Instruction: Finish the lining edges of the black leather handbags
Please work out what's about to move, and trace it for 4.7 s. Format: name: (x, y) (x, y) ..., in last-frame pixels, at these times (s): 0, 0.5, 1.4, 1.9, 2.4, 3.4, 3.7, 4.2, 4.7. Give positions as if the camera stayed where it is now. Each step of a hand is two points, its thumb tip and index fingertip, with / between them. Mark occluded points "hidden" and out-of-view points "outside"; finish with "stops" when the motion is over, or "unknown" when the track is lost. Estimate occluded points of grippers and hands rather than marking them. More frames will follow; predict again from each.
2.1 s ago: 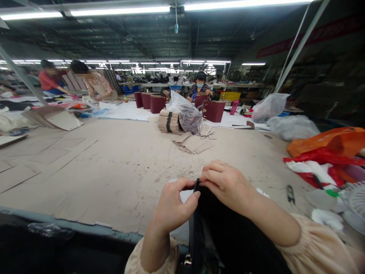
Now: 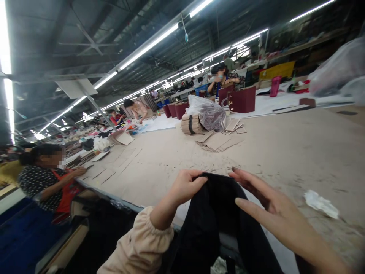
black leather handbag: (220, 232) (229, 239) (228, 233) (230, 232) (229, 231) stops
left hand: (208, 178)/(213, 181) (217, 181)/(219, 184) (217, 178)/(221, 180) (218, 177)/(218, 183) (218, 177)/(219, 180) (215, 176)/(222, 170) (218, 176)/(221, 175) stops
right hand: (239, 198)/(236, 171) (248, 196)/(240, 173) (246, 194)/(236, 174) stops

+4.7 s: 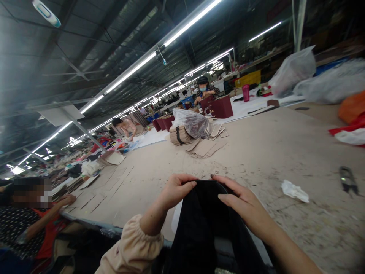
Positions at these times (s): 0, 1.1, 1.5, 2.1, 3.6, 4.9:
black leather handbag: (210, 232) (212, 231) (212, 231) (214, 232) (215, 228) (207, 215)
left hand: (198, 184)/(201, 183) (211, 186)/(211, 184) (209, 184)/(210, 186) (214, 185)/(217, 186) (214, 190)/(219, 181) (201, 185)/(204, 190)

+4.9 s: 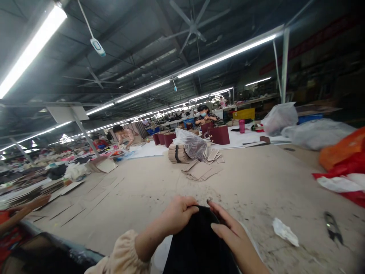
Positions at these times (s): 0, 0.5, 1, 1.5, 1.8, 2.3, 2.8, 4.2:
black leather handbag: (200, 245) (202, 266) (206, 270) (206, 272) (207, 269) (206, 268) (205, 266) outside
left hand: (197, 210)/(199, 217) (190, 209)/(193, 215) (189, 211)/(191, 218) (187, 211)/(186, 221) (193, 209)/(196, 209) (188, 208)/(194, 207) (190, 209)/(198, 210) (210, 206)/(209, 211)
right hand: (215, 224)/(208, 204) (216, 222)/(211, 203) (217, 221)/(212, 202) (217, 220)/(212, 202) (217, 220)/(212, 202) (217, 221)/(211, 202) (216, 222)/(210, 202) (238, 214)/(229, 206)

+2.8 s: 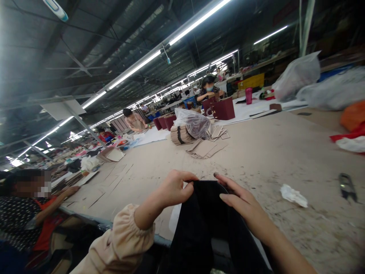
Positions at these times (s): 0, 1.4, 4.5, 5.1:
black leather handbag: (212, 231) outside (169, 250) (209, 246)
left hand: (194, 184)/(203, 184) (215, 180)/(215, 183) outside (151, 256)/(160, 248)
right hand: (222, 193)/(215, 175) (245, 184)/(235, 177) outside outside

